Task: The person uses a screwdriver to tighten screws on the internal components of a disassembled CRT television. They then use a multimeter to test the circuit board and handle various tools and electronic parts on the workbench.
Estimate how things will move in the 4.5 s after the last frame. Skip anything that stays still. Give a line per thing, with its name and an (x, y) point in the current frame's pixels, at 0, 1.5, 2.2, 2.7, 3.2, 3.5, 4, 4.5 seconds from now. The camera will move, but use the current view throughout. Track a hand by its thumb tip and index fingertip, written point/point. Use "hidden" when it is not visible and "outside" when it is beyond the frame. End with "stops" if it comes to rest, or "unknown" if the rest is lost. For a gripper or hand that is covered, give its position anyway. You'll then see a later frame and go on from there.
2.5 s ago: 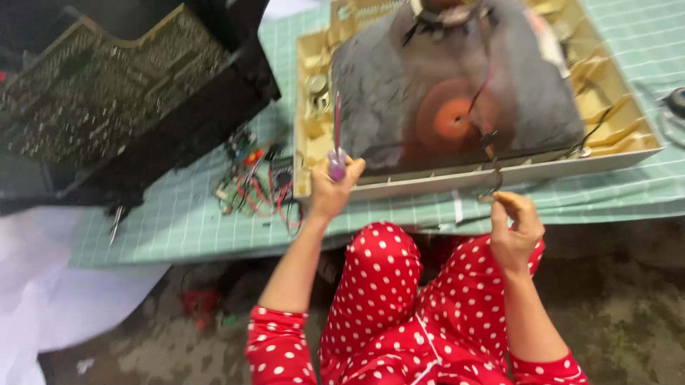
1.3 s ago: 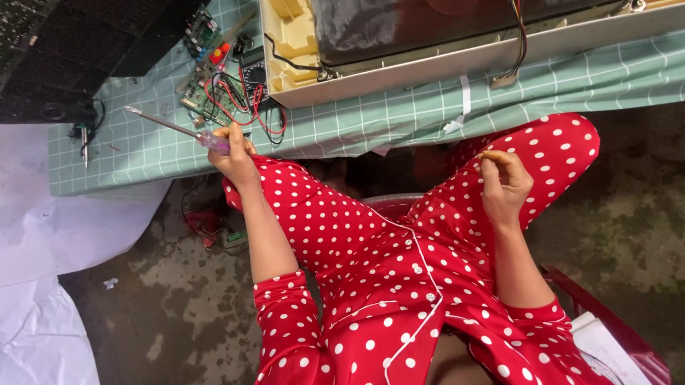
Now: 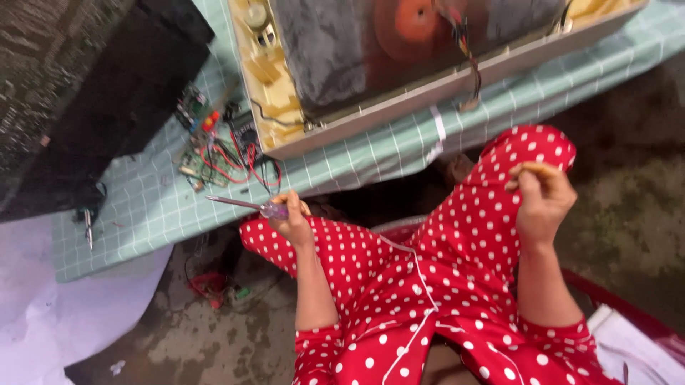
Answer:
purple-handled screwdriver: (253, 205) outside outside outside outside outside outside outside
left hand: (290, 194)/(291, 200) outside outside outside outside outside outside outside
right hand: (527, 171)/(523, 167) outside outside outside outside outside outside outside

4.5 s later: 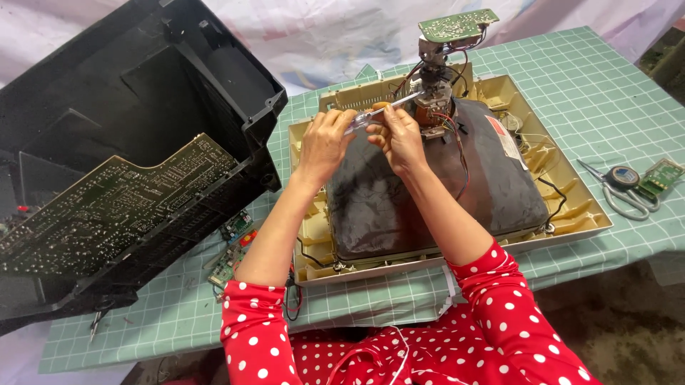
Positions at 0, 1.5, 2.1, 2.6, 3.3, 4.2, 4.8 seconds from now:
purple-handled screwdriver: (379, 111) (376, 103) (374, 104) (375, 101) (377, 96) (375, 100) (374, 102)
left hand: (353, 135)/(354, 114) (351, 121)/(352, 102) (348, 125)/(350, 102) (350, 118)/(352, 98) (351, 110)/(343, 99) (342, 99)/(344, 103) (343, 118)/(343, 115)
right hand: (388, 107)/(377, 106) (396, 95)/(387, 94) (394, 95)/(386, 96) (398, 92)/(385, 93) (393, 85)/(383, 89) (386, 86)/(376, 93) (385, 86)/(375, 94)

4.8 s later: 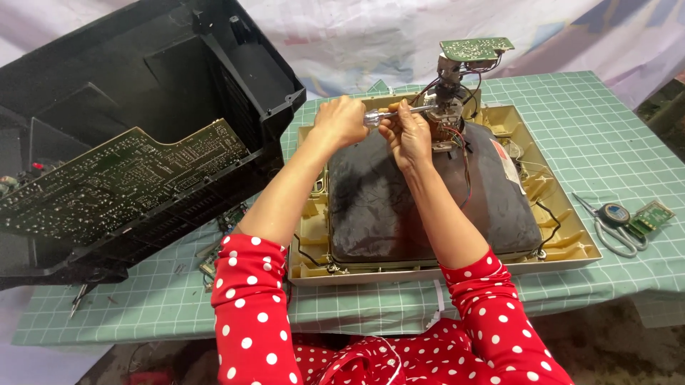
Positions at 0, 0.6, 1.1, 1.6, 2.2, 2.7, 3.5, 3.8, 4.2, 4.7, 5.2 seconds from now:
left hand: (358, 126)/(358, 124) (370, 122)/(356, 107) (356, 129)/(355, 124) (361, 124)/(357, 113) (358, 128)/(355, 127) (354, 126)/(350, 123) (375, 138)/(357, 132) (358, 135)/(352, 133) (357, 132)/(349, 129) (358, 124)/(348, 119) (350, 114)/(350, 112)
right hand: (403, 101)/(392, 108) (396, 101)/(387, 107) (397, 102)/(388, 111) (390, 103)/(382, 111) (388, 104)/(378, 112) (389, 107)/(379, 114) (390, 106)/(380, 113) (388, 108)/(377, 116) (388, 112)/(380, 115) (391, 107)/(382, 109) (387, 106)/(376, 108)

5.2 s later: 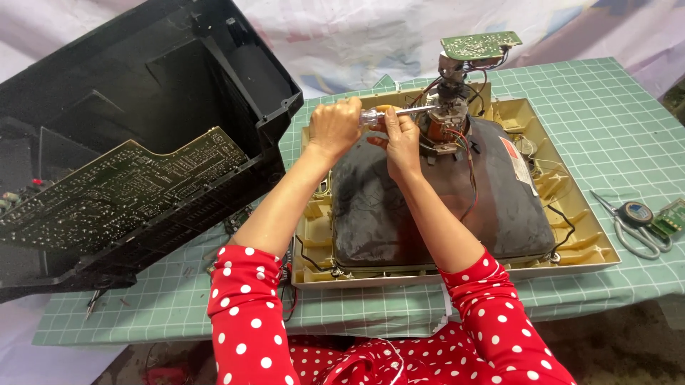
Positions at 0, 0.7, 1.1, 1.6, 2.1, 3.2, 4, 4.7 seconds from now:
left hand: (352, 116)/(352, 114) (351, 122)/(353, 116) (354, 119)/(353, 114) (359, 134)/(352, 125) (350, 130)/(351, 119) (351, 123)/(346, 119) (354, 127)/(343, 115) (354, 137)/(347, 134)
right hand: (388, 108)/(378, 110) (388, 108)/(382, 110) (389, 108)/(383, 110) (390, 104)/(387, 114) (388, 115)/(383, 123) (382, 217)/(374, 214) (381, 110)/(371, 111) (385, 116)/(375, 120)

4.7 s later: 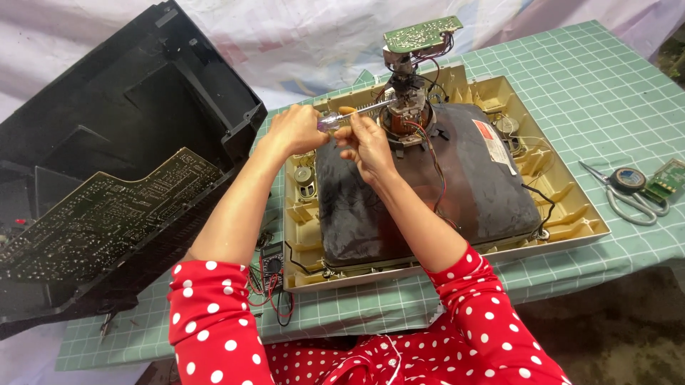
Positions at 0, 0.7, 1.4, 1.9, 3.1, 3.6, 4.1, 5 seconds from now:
purple-handled screwdriver: (347, 117) (343, 118) (342, 118) (343, 118) (317, 283) (324, 289) (329, 294) (372, 308)
left hand: (325, 137)/(319, 135) (319, 135)/(316, 130) (318, 132)/(308, 125) (318, 131)/(311, 127) (339, 285)/(334, 298) (342, 288)/(336, 299) (348, 294)/(340, 306) (388, 321)/(384, 322)
right hand: (352, 111)/(343, 117) (383, 242)/(378, 239) (385, 248)/(380, 246) (386, 248)/(381, 245) (425, 92)/(424, 87) (420, 84)/(422, 87) (427, 88)/(425, 88) (366, 334)/(367, 315)

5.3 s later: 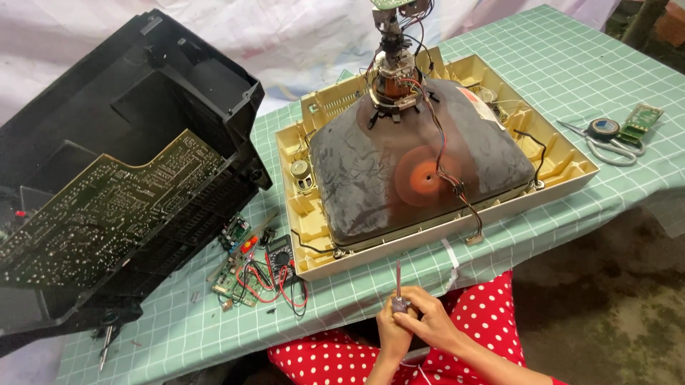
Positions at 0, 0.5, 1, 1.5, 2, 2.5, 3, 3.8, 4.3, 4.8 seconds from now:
purple-handled screwdriver: (399, 294) (413, 303) (411, 300) (406, 299) (405, 294) (405, 292) (464, 256) (496, 181) (470, 145) (473, 151)
left hand: (410, 309)/(410, 305) (424, 318)/(422, 317) (427, 313)/(422, 308) (420, 313)/(417, 308) (421, 305)/(416, 304) (419, 303)/(415, 296) (387, 275)/(378, 272) (372, 273)/(368, 271) stops
right hand: (396, 314)/(391, 296) (409, 324)/(405, 306) (408, 319)/(406, 305) (403, 315)/(400, 302) (403, 307)/(401, 295) (401, 305)/(398, 294) (455, 266)/(447, 264) (494, 211)/(500, 182) (479, 169)/(485, 145) (476, 173)/(486, 151)

